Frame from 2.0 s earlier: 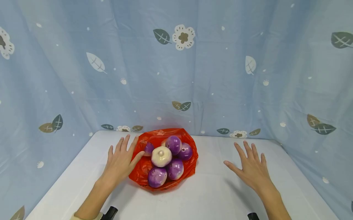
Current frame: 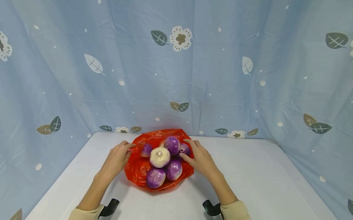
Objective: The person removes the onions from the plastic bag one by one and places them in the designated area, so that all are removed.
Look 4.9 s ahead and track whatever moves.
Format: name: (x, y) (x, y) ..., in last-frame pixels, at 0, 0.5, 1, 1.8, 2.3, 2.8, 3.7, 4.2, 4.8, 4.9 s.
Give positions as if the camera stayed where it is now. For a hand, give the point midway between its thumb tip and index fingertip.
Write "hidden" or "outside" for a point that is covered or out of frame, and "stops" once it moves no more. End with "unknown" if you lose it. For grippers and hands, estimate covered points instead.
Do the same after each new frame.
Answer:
purple onion: (172, 145) (172, 145) (172, 145) (171, 145) (172, 145) (172, 145) (179, 144) (188, 146) (196, 147) (198, 147)
right hand: (180, 149) (175, 146) (171, 147) (170, 145) (171, 146) (171, 146) (178, 146) (189, 148) (198, 150) (199, 150)

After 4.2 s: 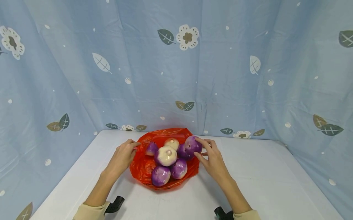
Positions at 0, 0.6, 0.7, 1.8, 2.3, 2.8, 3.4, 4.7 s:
purple onion: (194, 145) (201, 147) (204, 147) (209, 148) (210, 150) (211, 151) (212, 153) (214, 154)
right hand: (194, 148) (203, 150) (205, 150) (212, 151) (213, 151) (213, 153) (214, 154) (217, 155)

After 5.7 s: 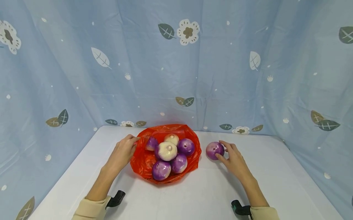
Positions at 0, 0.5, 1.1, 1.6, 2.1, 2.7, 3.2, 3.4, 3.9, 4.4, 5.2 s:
right hand: (218, 150) (219, 149) (220, 147) (217, 146) (211, 146) (200, 146) (191, 146) (188, 147) (180, 149) (175, 151) (167, 153)

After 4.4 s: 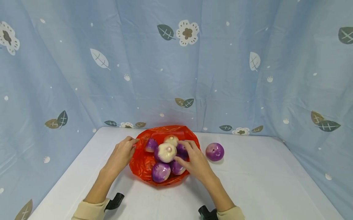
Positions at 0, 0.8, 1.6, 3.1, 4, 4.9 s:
white-topped onion: (167, 153) (167, 153) (167, 153) (172, 150) (187, 147) (203, 144)
right hand: (175, 152) (166, 154) (165, 155) (171, 153) (186, 151) (204, 146)

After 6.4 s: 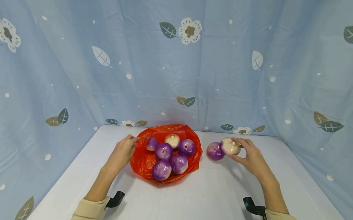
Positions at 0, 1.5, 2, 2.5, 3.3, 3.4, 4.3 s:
white-topped onion: (230, 147) (236, 153) stops
right hand: (232, 149) (237, 156) (236, 156) (236, 157) (236, 157) (236, 157) (236, 151)

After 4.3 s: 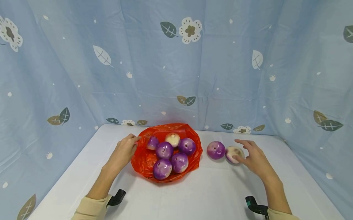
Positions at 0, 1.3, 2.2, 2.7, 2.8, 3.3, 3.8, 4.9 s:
right hand: (236, 150) (214, 155) (196, 162) (187, 165) (186, 165) (181, 165) stops

